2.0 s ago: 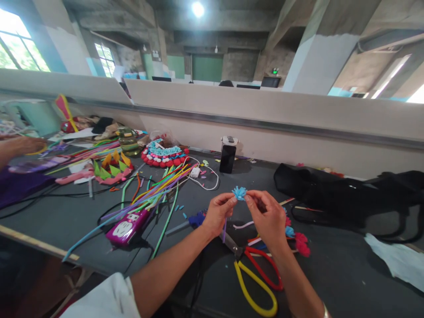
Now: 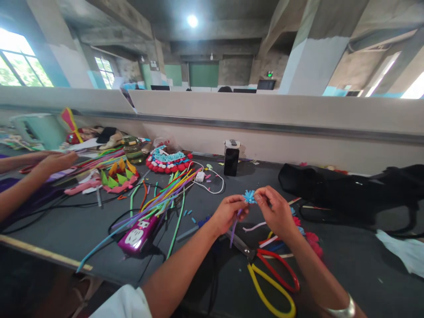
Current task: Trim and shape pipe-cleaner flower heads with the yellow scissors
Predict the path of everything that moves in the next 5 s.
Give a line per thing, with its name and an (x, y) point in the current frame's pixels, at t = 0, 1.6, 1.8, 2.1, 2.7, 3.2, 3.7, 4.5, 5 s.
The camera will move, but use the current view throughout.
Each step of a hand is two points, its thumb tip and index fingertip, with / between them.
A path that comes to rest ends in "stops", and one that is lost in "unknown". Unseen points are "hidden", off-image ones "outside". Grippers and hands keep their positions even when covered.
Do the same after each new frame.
light blue pipe-cleaner flower with purple stem: (249, 197) (235, 193) (236, 193) stops
left hand: (250, 203)/(249, 206) (237, 200)/(235, 200) (237, 199)/(235, 199) (238, 199)/(237, 200) (237, 200)/(236, 199) (237, 201)/(237, 201) (239, 200)/(240, 204) (238, 199)/(238, 200) (240, 202)/(240, 202)

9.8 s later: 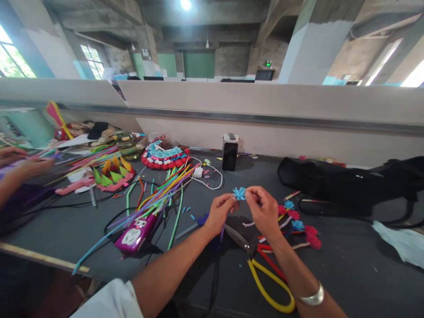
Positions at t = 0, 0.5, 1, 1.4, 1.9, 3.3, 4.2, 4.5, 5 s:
light blue pipe-cleaner flower with purple stem: (239, 194) (237, 191) (237, 191) (239, 193) (239, 192) (238, 195) (232, 189) (233, 189) (236, 191)
left hand: (238, 197)/(240, 207) (237, 197)/(238, 199) (238, 198)/(238, 198) (241, 199)/(240, 199) (238, 197)/(240, 204) (237, 198)/(238, 204) (231, 194)/(233, 200) (231, 194)/(233, 201) (235, 196)/(237, 203)

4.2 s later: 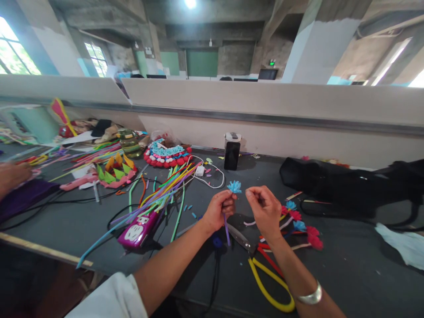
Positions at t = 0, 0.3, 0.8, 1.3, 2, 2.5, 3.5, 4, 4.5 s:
left hand: (233, 193)/(235, 199) (233, 193)/(235, 200) (237, 194)/(239, 202) (238, 195)/(236, 201) (241, 198)/(237, 205) (237, 195)/(240, 202) (240, 198)/(243, 206) (240, 197)/(237, 202) (235, 192)/(236, 198)

